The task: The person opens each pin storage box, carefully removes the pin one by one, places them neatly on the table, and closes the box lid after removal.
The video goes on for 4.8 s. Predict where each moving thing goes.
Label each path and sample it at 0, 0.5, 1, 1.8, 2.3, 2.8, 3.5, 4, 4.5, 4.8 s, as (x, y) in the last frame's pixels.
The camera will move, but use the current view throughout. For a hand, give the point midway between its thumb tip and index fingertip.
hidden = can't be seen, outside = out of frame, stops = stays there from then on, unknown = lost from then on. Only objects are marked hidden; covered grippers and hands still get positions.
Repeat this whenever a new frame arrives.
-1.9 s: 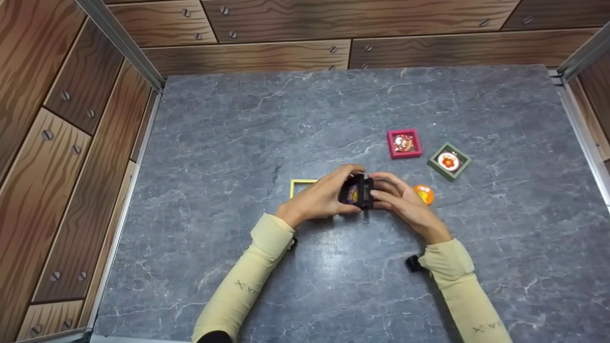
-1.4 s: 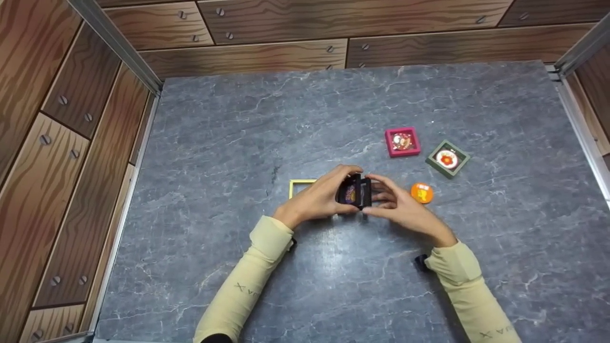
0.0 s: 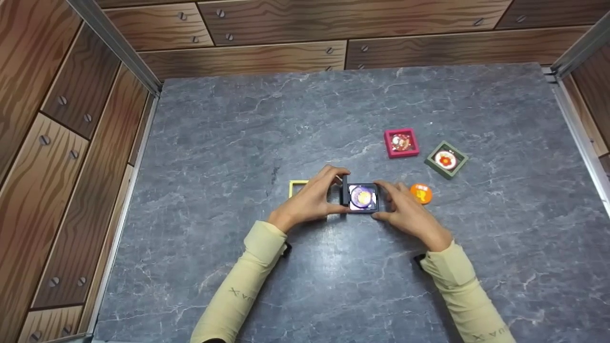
purple round pin: (361, 197) (363, 197) (363, 197) (362, 198) (362, 199) (367, 196) (401, 201) (429, 202) (453, 199) (460, 199)
right hand: (381, 202) (383, 203) (382, 203) (365, 200) (365, 202) (367, 200) (399, 202) (428, 203) (450, 200) (457, 198)

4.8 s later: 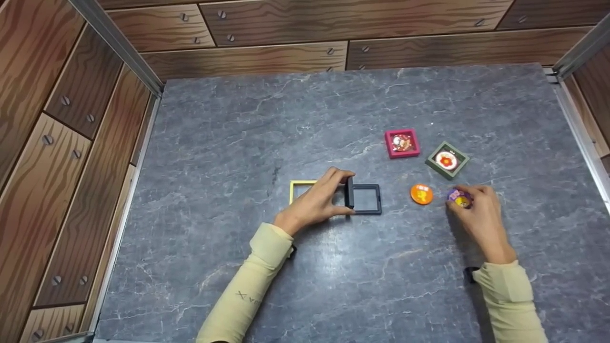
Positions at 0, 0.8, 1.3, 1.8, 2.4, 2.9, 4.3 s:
left hand: (362, 197) (362, 197) (362, 197) (364, 197) (365, 198) (369, 198) (377, 203)
right hand: (458, 199) (461, 196) (462, 190) (447, 180) (375, 185) (368, 187) (385, 197)

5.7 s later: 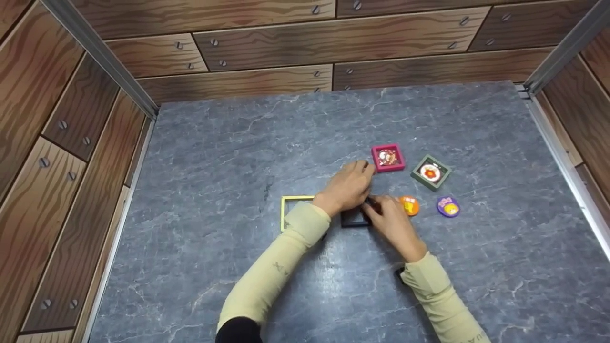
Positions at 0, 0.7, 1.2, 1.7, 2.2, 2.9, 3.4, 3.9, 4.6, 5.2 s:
pink square pin box: (388, 157) (388, 157) (396, 157) (391, 160) (386, 169) (381, 176) (376, 182) (369, 188) (359, 204) (359, 218)
red round cartoon pin: (388, 157) (388, 157) hidden hidden hidden (379, 178) (377, 182) (368, 189) (358, 205) (357, 220)
left hand: (377, 181) (394, 163) (408, 164) (402, 163) (395, 169) (392, 178) (388, 182) (383, 191) (375, 205) (374, 221)
right hand: (371, 206) (376, 205) (377, 207) (377, 201) (392, 192) (398, 182) (395, 181) (389, 187) (378, 201) (375, 212)

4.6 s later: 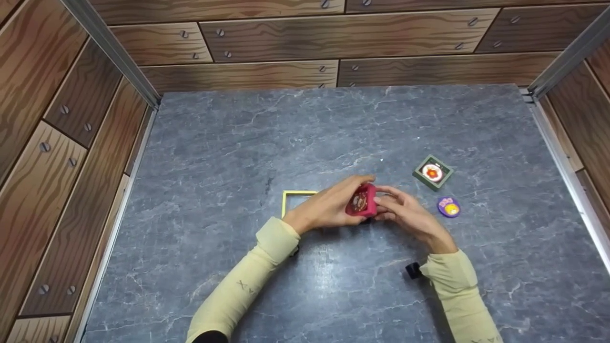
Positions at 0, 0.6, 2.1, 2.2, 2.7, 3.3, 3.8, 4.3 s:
pink square pin box: (361, 201) (361, 215) (362, 221) (363, 221) (361, 223) (359, 223) (358, 225) (352, 230)
red round cartoon pin: (359, 202) (358, 217) (360, 222) (360, 222) (358, 224) (357, 224) (353, 225) (346, 228)
left hand: (376, 203) (375, 218) (376, 225) (375, 225) (373, 228) (372, 230) (369, 232) (361, 235)
right hand: (379, 199) (377, 209) (381, 218) (381, 218) (379, 220) (376, 222) (374, 222) (366, 224)

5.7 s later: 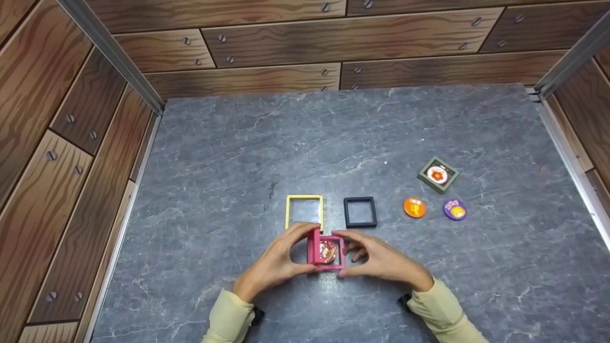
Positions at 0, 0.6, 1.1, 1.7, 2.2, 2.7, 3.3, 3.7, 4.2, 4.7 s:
pink square pin box: (326, 252) (316, 255) (302, 257) (299, 257) (293, 256) (290, 257) (292, 258) (297, 257) stops
red round cartoon pin: (327, 252) (318, 255) (304, 256) (301, 257) (300, 258) (300, 258) (303, 259) (316, 257) (342, 252) (374, 246)
left hand: (328, 249) (312, 253) (299, 255) stops
right hand: (344, 253) (335, 259) (322, 260) (318, 259) (304, 259) (301, 260) (306, 262) (320, 260) (346, 254) (375, 247)

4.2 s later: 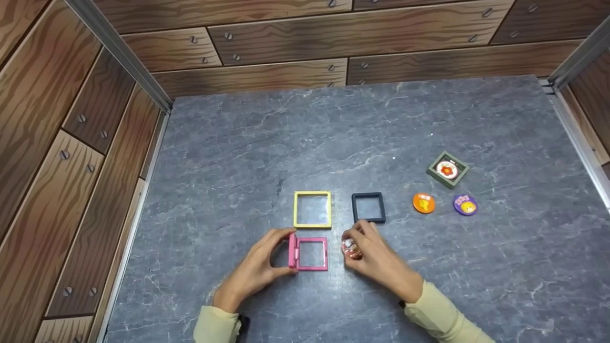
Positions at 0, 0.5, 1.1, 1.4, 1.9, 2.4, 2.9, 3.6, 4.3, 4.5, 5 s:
red round cartoon pin: (351, 248) (383, 241) (417, 239) (426, 241) stops
left hand: (306, 253) (306, 253) (307, 253) (307, 253) (307, 253) (307, 252) (307, 253) (311, 252) (316, 252) stops
right hand: (354, 250) (384, 243) (417, 241) (425, 243) (428, 244) (424, 239) (406, 233) (339, 244) (314, 244) (319, 245) (325, 246)

